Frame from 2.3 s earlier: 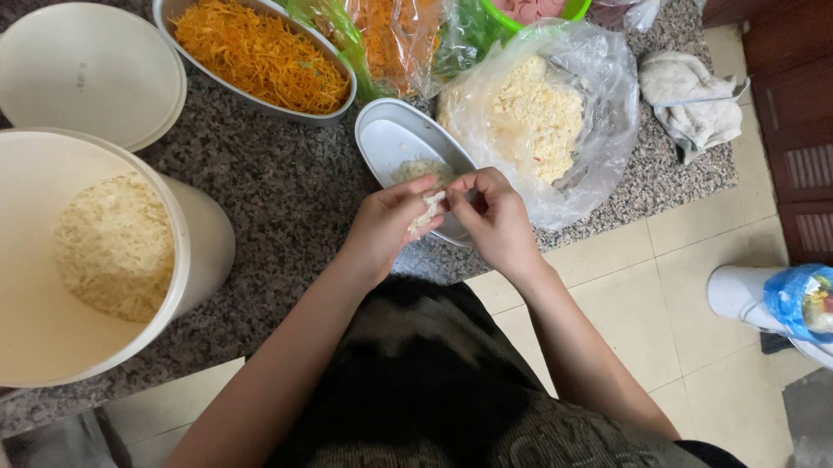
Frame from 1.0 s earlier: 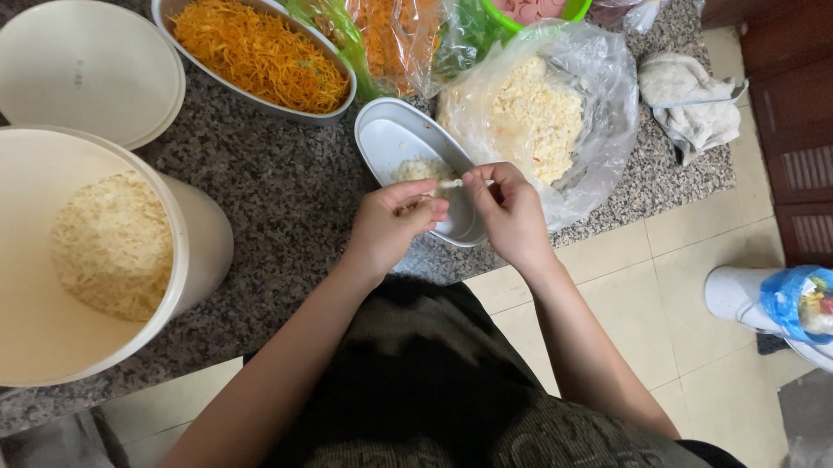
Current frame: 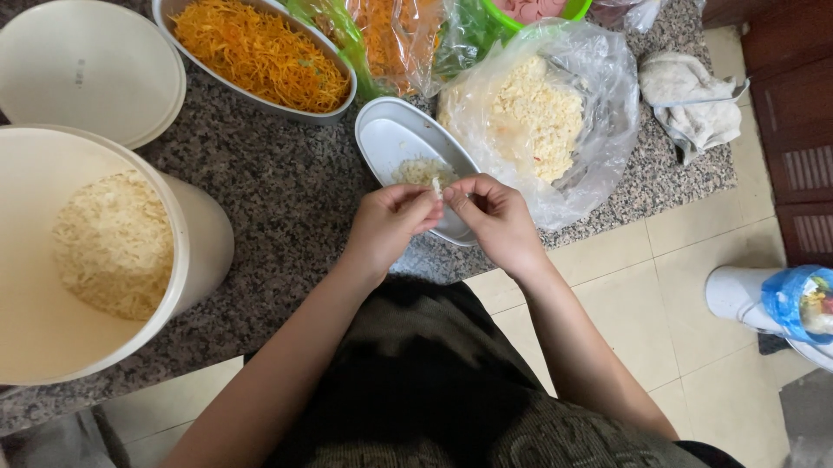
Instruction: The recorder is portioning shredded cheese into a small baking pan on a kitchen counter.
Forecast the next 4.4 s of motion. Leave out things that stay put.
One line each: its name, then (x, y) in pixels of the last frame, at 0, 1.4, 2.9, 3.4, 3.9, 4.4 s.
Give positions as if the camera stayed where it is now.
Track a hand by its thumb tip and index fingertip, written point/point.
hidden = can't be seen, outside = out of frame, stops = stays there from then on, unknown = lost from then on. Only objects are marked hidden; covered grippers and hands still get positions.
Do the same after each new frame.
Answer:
clump of shredded white cheese: (435, 191) (418, 208) (433, 198) (436, 197) (435, 198) (422, 213)
left hand: (436, 196)/(434, 193) (413, 174)/(426, 172) (437, 202)/(432, 197) (436, 204)/(433, 199) (439, 209)/(437, 203) (429, 187)/(439, 190)

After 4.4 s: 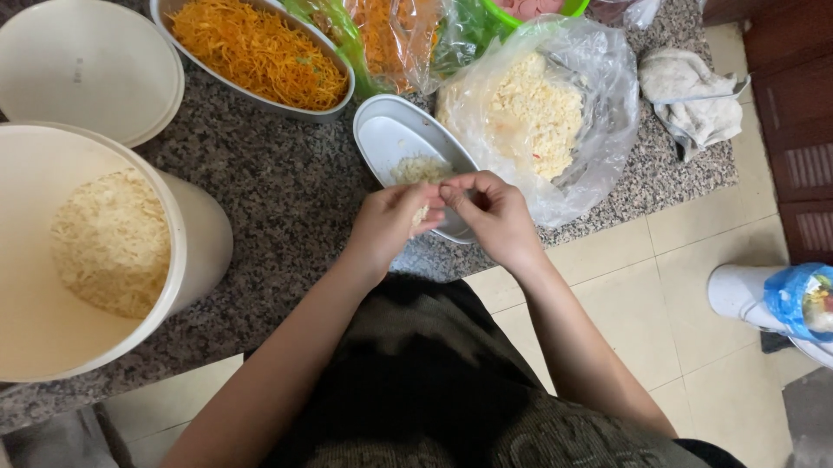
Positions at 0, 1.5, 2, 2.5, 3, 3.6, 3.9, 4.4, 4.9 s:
left hand: (428, 185)/(438, 188) (426, 198)/(428, 177) (427, 201)/(423, 174) (430, 205)/(417, 170) (433, 203)/(415, 175) (433, 197)/(429, 184) (433, 202)/(432, 190) (429, 191)/(426, 187) (425, 187)/(426, 185)
right hand: (443, 195)/(444, 190) (437, 206)/(440, 194) (454, 186)/(455, 175) (445, 198)/(446, 194) (438, 204)/(440, 195) (446, 191)/(445, 193) (446, 193)/(442, 194) (443, 200)/(439, 197) (437, 206)/(437, 201)

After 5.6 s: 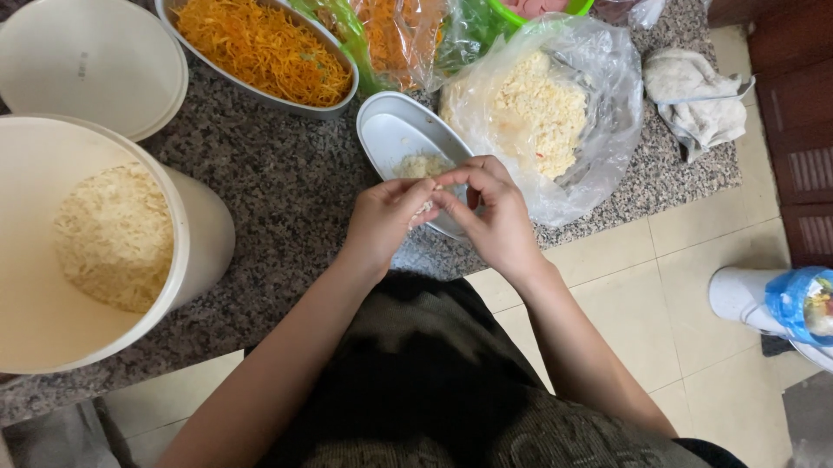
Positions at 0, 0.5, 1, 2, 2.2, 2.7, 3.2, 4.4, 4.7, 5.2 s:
clump of shredded white cheese: (422, 211) (420, 206) (426, 199) (420, 204) (429, 193) (427, 192) (427, 188) (436, 196) stops
left hand: (433, 184)/(432, 188) (426, 186)/(427, 188) (430, 188)/(430, 192) (415, 177)/(425, 169) (429, 193)/(426, 168) (425, 196)/(421, 172) (426, 196)/(422, 172) (438, 197)/(437, 194) stops
right hand: (436, 195)/(438, 183) (479, 173)/(472, 171) (440, 188)/(444, 182) (437, 196)/(444, 183) (441, 194)/(445, 188) (461, 176)/(458, 172) (456, 175)/(455, 179) (474, 166)/(469, 173) (445, 190)/(445, 188) (446, 198)/(448, 196)

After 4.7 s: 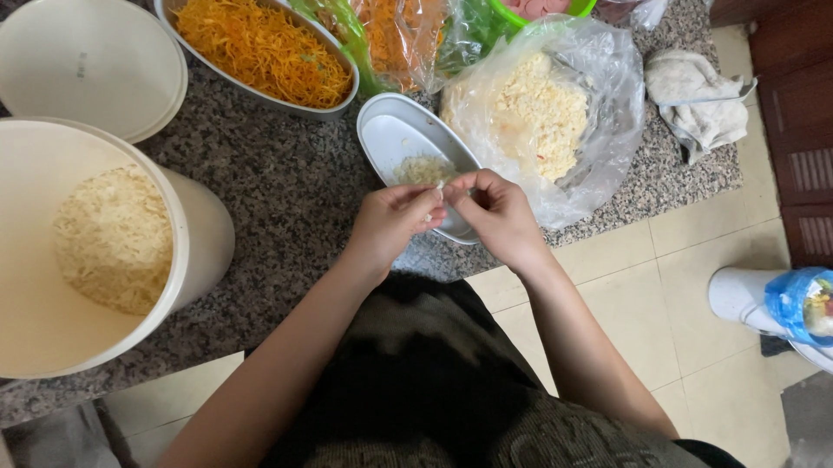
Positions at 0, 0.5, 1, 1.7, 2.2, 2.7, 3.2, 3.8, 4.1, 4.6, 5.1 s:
clump of shredded white cheese: (436, 196) (434, 199) (437, 194) (437, 195) (437, 195) (436, 194) (418, 209) (427, 210) (438, 198) stops
left hand: (440, 196)/(437, 194) (436, 194)/(437, 194) (441, 196)/(438, 194) (433, 199)/(433, 193) (438, 202)/(435, 196) (440, 198)/(436, 195) (417, 176)/(431, 176) (427, 206)/(424, 173) (441, 201)/(440, 183) (438, 201)/(440, 194) (440, 201)/(441, 197)
right hand: (447, 193)/(447, 190) (448, 201)/(450, 198) (452, 193)/(451, 196) (451, 200)/(449, 192) (451, 199)/(449, 196) (451, 192)/(442, 184) (464, 184)/(463, 178) (436, 209)/(442, 206) (450, 200)/(449, 201) stops

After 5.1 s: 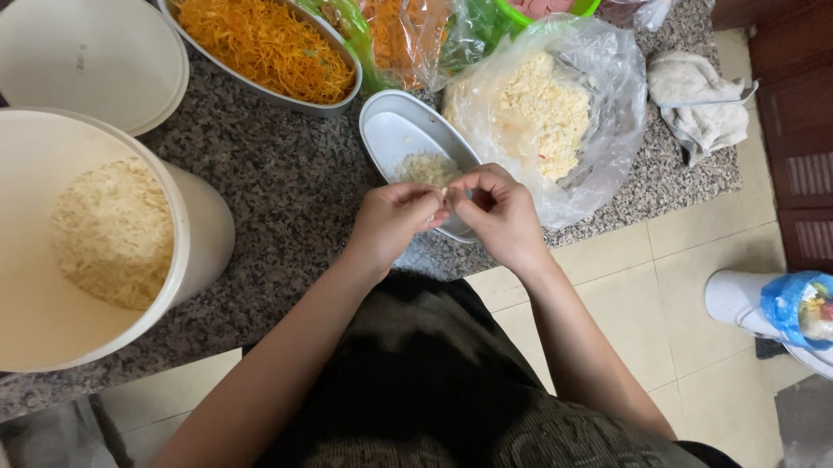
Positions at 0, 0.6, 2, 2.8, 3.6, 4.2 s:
clump of shredded white cheese: (440, 196) (428, 214) (433, 196) stops
left hand: (441, 199)/(442, 195) (442, 190)/(445, 191) (439, 192)/(438, 185) (435, 192)/(436, 188) (438, 207)/(436, 187) (440, 208)/(440, 177)

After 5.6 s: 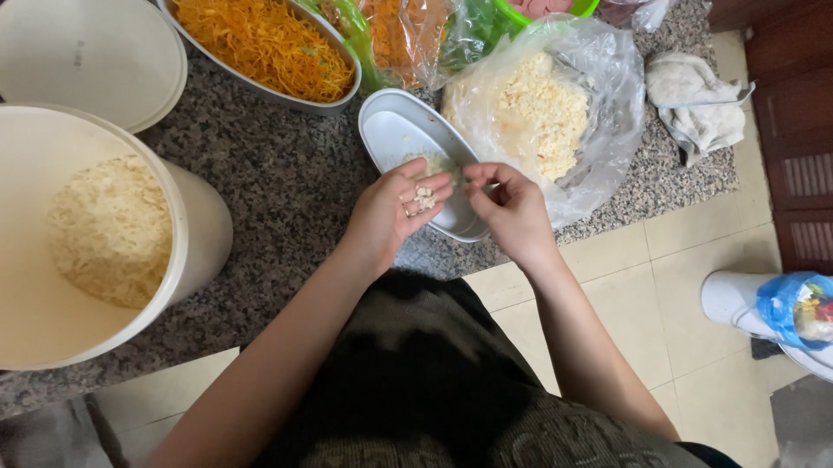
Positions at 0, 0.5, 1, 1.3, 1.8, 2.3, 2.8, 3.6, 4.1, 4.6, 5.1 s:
clump of shredded white cheese: (423, 199) (428, 192) (437, 190) (438, 190) (439, 191) (426, 200) (442, 190) (442, 197) (444, 198) (444, 194) (450, 187)
left hand: (412, 179)/(423, 161) (425, 197)/(421, 155) (437, 194)/(433, 170) (435, 191)/(433, 173) (437, 191)/(433, 173) (437, 185)/(437, 182) (444, 189)/(440, 188) (447, 210)/(443, 206) (448, 211)/(440, 206) (446, 203)/(443, 200) (440, 201)/(441, 195)
right hand: (465, 192)/(466, 175) (443, 203)/(447, 198) (449, 194)/(447, 192) (451, 191)/(450, 194) (452, 195)/(452, 192) (466, 187)/(460, 189) (457, 202)/(449, 202) (451, 204)/(448, 201) (451, 205)/(453, 205) (454, 199)/(454, 200) (468, 186)/(462, 186)

